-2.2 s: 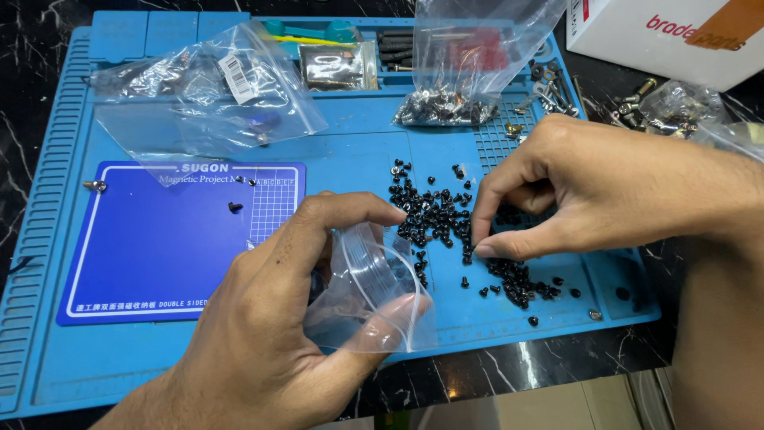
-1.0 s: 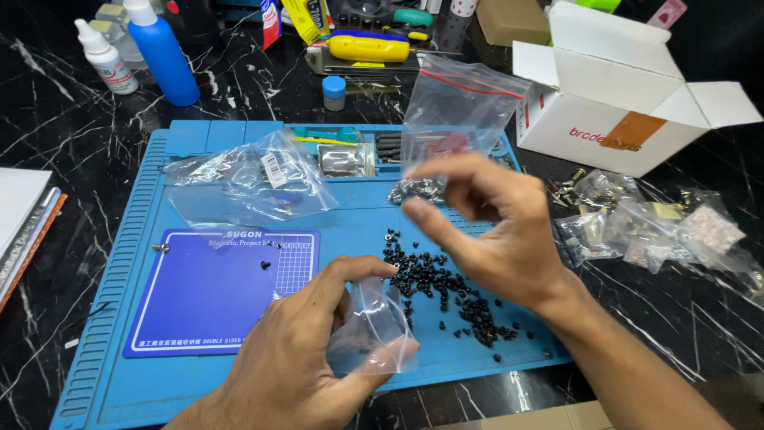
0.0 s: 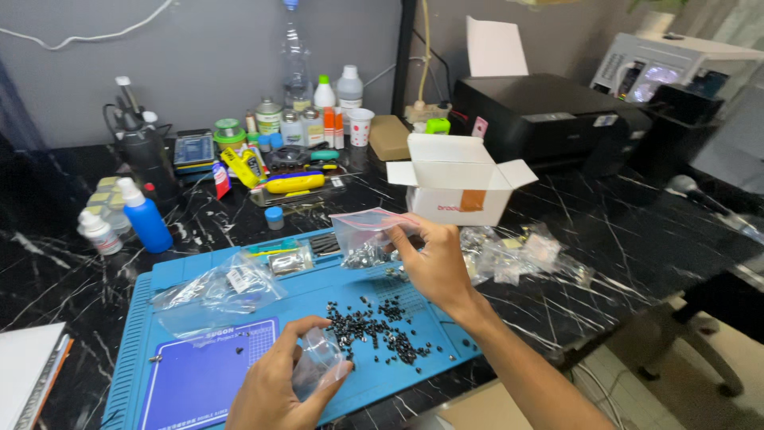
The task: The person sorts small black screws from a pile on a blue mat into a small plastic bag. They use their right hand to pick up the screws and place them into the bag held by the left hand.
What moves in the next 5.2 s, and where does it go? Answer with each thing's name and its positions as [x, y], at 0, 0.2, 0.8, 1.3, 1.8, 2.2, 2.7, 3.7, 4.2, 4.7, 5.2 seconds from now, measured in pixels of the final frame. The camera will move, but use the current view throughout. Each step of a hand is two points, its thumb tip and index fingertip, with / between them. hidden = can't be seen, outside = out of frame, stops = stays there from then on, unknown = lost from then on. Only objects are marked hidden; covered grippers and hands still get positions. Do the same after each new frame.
large red-striped zip bag of screws: [370, 238] [408, 265] [516, 246] stops
left hand: [348, 363]/[329, 325] [340, 362]/[323, 324] [348, 365]/[331, 325] [343, 361]/[326, 324] [339, 360]/[329, 325] [340, 362]/[327, 330] [339, 359]/[327, 330] [340, 360]/[328, 331] [338, 361]/[327, 332] [342, 364]/[330, 333] [339, 377]/[336, 334]
right hand: [386, 226]/[377, 221] [426, 245]/[420, 260] [511, 246]/[549, 208] [373, 301]/[360, 282] [368, 283]/[368, 283] [388, 284]/[391, 285] [395, 305]/[390, 302] [392, 305]/[396, 306] [372, 291]/[378, 292] [364, 336]/[361, 324] [335, 363]/[329, 356]

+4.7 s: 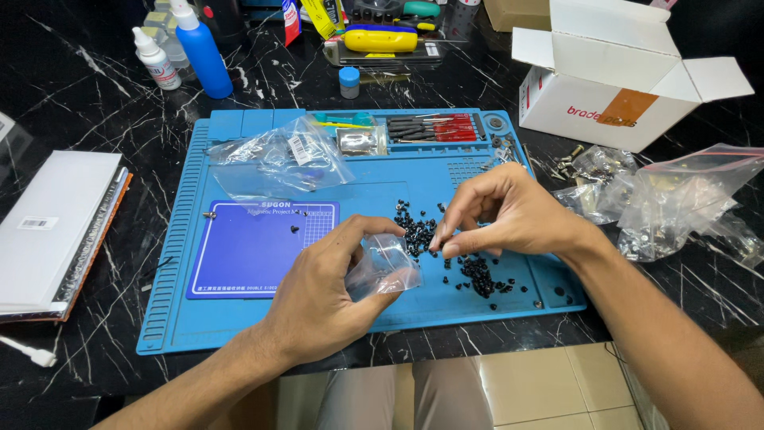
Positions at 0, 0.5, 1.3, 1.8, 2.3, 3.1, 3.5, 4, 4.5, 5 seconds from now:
small clear zip bag: [382, 268] [393, 280] [382, 267] stops
right hand: [444, 254]/[443, 239] [403, 276]/[397, 265] [489, 246]/[484, 236] [488, 244]/[488, 237] [486, 242]/[485, 240] [484, 245]/[485, 244] [480, 240]/[485, 242] [478, 233]/[485, 234] [481, 225]/[472, 213] [477, 231]/[471, 222]

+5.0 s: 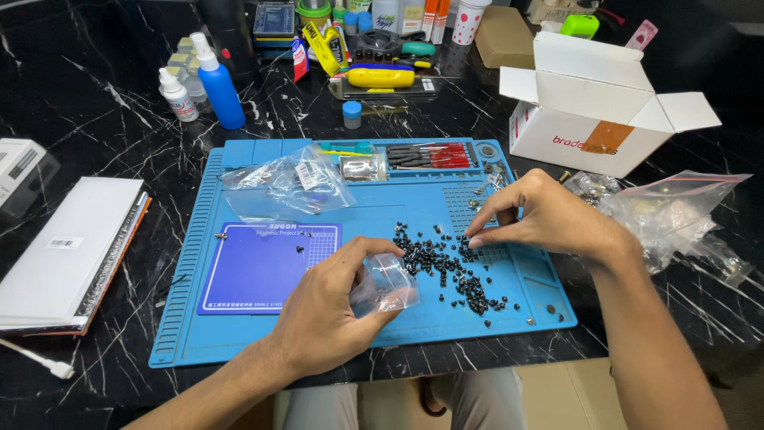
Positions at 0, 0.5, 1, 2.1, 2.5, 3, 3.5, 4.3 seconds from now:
right hand: [471, 251]/[465, 243] [469, 252]/[463, 232] [471, 249]/[459, 223] [465, 231]/[458, 220] [463, 229]/[451, 213] [436, 251]/[432, 245] [437, 234]/[443, 240] [450, 222]/[452, 227]

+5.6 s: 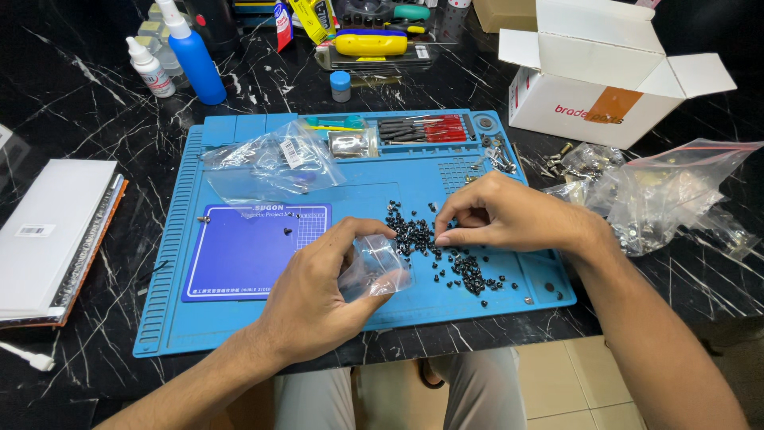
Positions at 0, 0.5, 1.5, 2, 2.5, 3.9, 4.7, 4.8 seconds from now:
right hand: [438, 246]/[437, 243] [442, 252]/[442, 249] [450, 256]/[442, 244] [446, 253]/[447, 251] [442, 229]/[442, 227] [445, 236]/[439, 219] [445, 243]/[451, 235] [445, 247]/[454, 240]

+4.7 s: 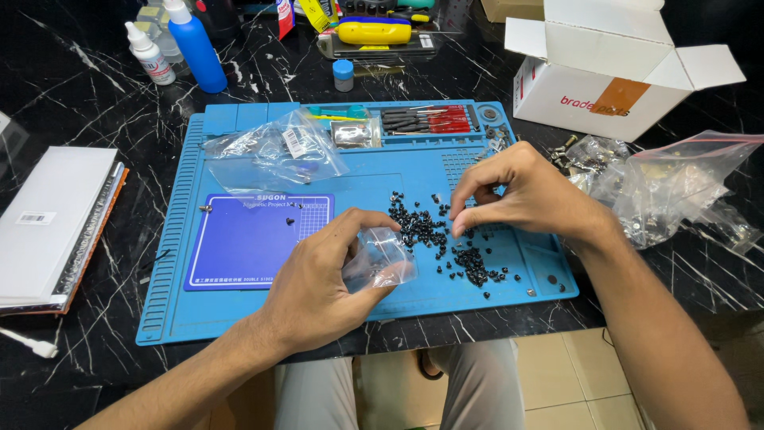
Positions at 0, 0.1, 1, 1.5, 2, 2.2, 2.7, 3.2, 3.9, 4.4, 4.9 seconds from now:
small clear zip bag: [378, 259] [378, 260] [378, 261] [379, 260] [372, 251] [358, 248] [357, 250] [376, 269] [380, 274] stops
left hand: [405, 272]/[395, 233] [405, 271]/[395, 233] [405, 272]/[395, 234] [406, 271]/[396, 234] [403, 264]/[392, 225] [396, 259]/[381, 222] [396, 264]/[382, 222] [419, 307]/[395, 232] [411, 316]/[401, 236] [415, 317]/[400, 238] [419, 317]/[400, 240]
right hand: [449, 233]/[455, 225] [449, 238]/[458, 230] [460, 223]/[454, 231] [452, 205]/[457, 214] [447, 198]/[450, 188] [450, 191]/[456, 181] [499, 218]/[502, 232] [515, 230]/[519, 242] [489, 258]/[485, 255] stops

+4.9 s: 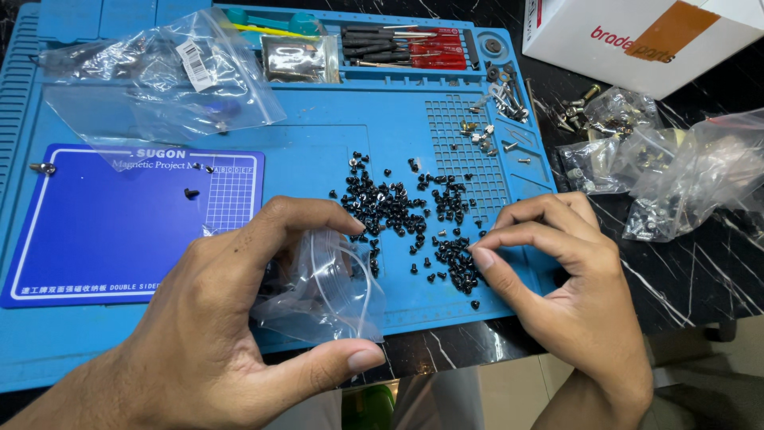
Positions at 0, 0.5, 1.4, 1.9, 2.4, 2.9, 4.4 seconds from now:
small clear zip bag: [321, 289] [322, 289] [320, 286] [312, 273] [311, 264] [309, 266] [279, 265]
left hand: [375, 354]/[353, 233] [374, 348]/[353, 233] [362, 345]/[347, 229] [350, 312]/[343, 217] [347, 286]/[333, 206] [352, 291]/[336, 212] [333, 308]/[319, 206]
right hand: [476, 250]/[475, 252] [498, 238]/[499, 245] [598, 228]/[518, 260] [481, 318]/[481, 247] [405, 235]/[411, 228] [404, 231]/[408, 231] [440, 222]/[432, 216]

